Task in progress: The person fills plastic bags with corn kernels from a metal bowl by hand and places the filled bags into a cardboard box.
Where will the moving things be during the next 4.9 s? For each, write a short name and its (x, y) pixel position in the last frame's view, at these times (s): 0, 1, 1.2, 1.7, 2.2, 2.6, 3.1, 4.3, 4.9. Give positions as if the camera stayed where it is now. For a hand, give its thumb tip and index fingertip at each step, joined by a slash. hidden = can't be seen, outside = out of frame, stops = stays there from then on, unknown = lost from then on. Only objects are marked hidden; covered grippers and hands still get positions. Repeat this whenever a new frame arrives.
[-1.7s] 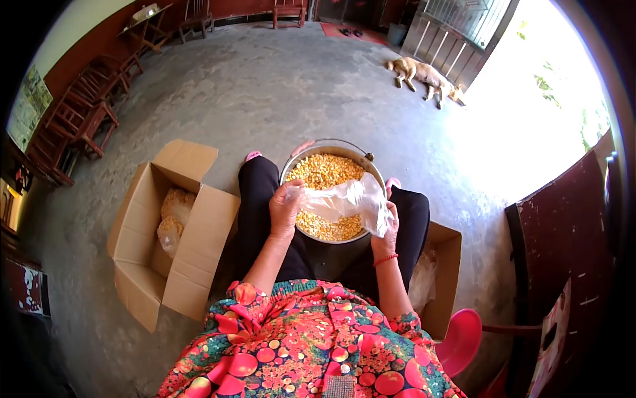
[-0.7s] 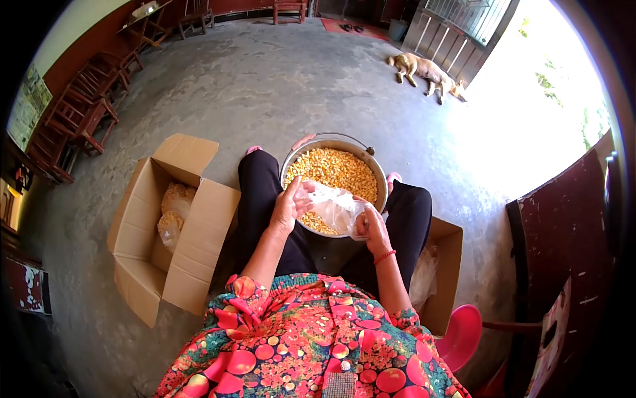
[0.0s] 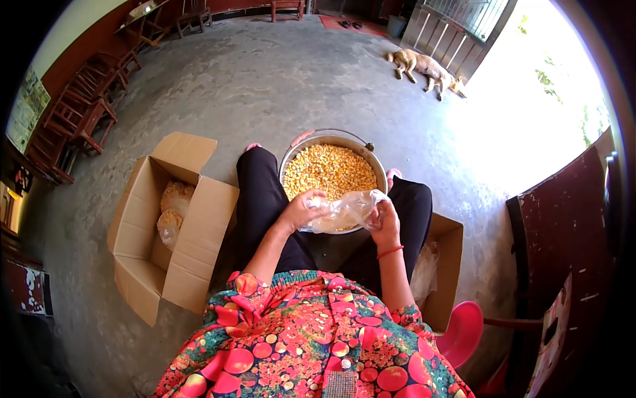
clear plastic bag: (344, 212) (341, 208) (332, 213) (336, 204) (328, 218) (330, 203) (331, 210) (337, 206) (337, 203)
left hand: (329, 206)/(329, 200) (306, 188)/(309, 191) (309, 192)/(312, 195) (311, 192)/(316, 197) (318, 197)/(324, 206) (304, 188)/(312, 188) (305, 189)/(311, 189) (320, 187)/(324, 188) (313, 186)/(318, 188)
right hand: (383, 200)/(378, 202) (334, 233)/(334, 228) (338, 216)/(335, 206) (345, 201)/(335, 209) (345, 220)/(346, 212) (368, 186)/(367, 178) (358, 188)/(355, 188) (366, 171)/(362, 173) (357, 184)/(354, 179)

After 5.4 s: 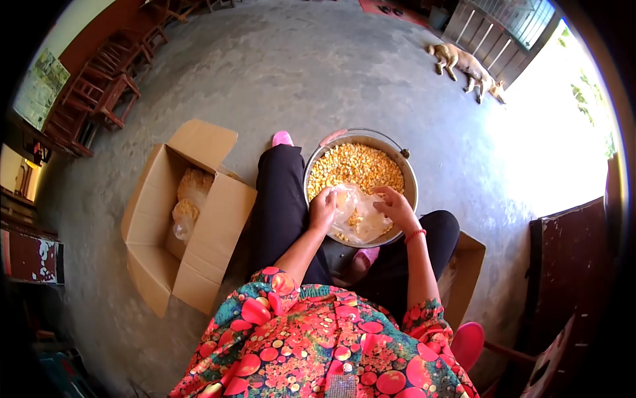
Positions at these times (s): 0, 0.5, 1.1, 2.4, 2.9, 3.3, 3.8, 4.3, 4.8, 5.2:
clear plastic bag: (357, 214) (369, 220) (369, 220) (361, 219) (368, 219) (364, 219) (359, 218) (367, 219) (363, 217) (362, 218)
left hand: (335, 192)/(339, 193) (345, 202)/(347, 198) (354, 214)/(355, 200) (345, 217)/(348, 199) (341, 214)/(346, 195) (341, 214)/(345, 194) (345, 217)/(348, 197) (341, 212)/(343, 191) (340, 214)/(345, 193) (342, 215)/(350, 196)
right hand: (375, 206)/(374, 195) (395, 192)/(393, 189) (387, 193)/(386, 195) (378, 209)/(378, 201) (392, 182)/(386, 182) (376, 189)/(371, 187) (373, 212)/(374, 206) (386, 187)/(379, 186) (380, 193)/(377, 187) (373, 215)/(373, 205)

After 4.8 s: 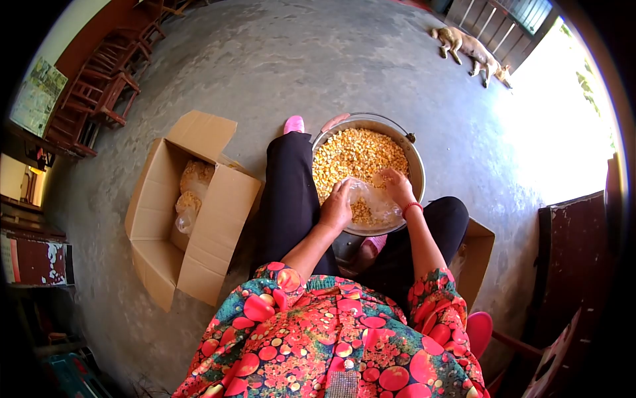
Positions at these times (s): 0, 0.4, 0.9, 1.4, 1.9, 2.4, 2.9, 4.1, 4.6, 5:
right hand: (386, 179)/(382, 172) (379, 201)/(379, 192) (388, 171)/(382, 172) (385, 183)/(384, 177) (380, 198)/(380, 193) (371, 184)/(365, 183) (387, 194)/(383, 190) (392, 175)/(388, 177) (369, 190)/(362, 184) (385, 206)/(394, 204)

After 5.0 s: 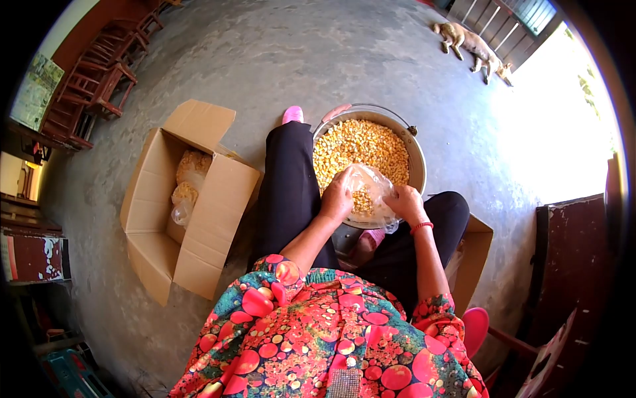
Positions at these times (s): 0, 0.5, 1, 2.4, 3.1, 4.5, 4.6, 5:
left hand: (347, 189)/(351, 168) (349, 191)/(353, 170) (352, 195)/(359, 183) (352, 196)/(360, 182) (356, 199)/(361, 190) (354, 192)/(361, 183) (354, 191)/(361, 182) (345, 184)/(354, 168)
right hand: (386, 199)/(395, 197) (396, 183)/(397, 183) (397, 172)/(396, 162) (393, 164)/(387, 167) (389, 173)/(387, 171) (386, 178)/(385, 178) (392, 166)/(389, 167) (388, 154)/(382, 160)

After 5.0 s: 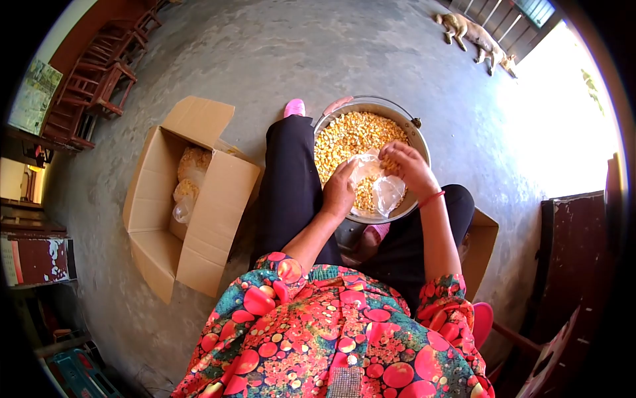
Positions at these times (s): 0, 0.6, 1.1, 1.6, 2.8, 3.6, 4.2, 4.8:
left hand: (347, 179)/(356, 162) (359, 178)/(364, 164) (360, 179)/(357, 168) (356, 172)/(356, 170) (364, 179)/(364, 184) (359, 176)/(359, 184) (357, 174)/(359, 179) (358, 175)/(362, 177)
right hand: (391, 148)/(384, 154) (404, 154)/(397, 155) (393, 173)/(394, 158) (390, 176)/(390, 175) (396, 173)/(395, 158) (407, 138)/(402, 140) (399, 156)/(398, 152) (394, 170)/(390, 168)

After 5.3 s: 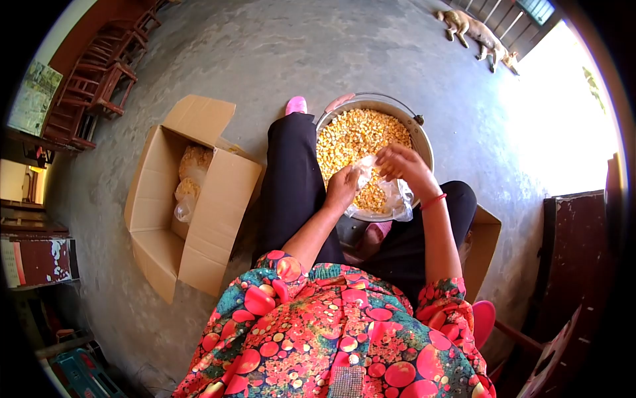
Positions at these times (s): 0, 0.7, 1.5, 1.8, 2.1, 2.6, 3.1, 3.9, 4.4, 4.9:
right hand: (389, 154)/(382, 158) (389, 180)/(388, 169) (392, 151)/(384, 151) (399, 147)/(396, 144) (396, 160)/(392, 162) (398, 159)/(392, 162) (384, 155)/(376, 156) (381, 178)/(381, 168) (413, 126)/(408, 131) (407, 190)/(416, 164)

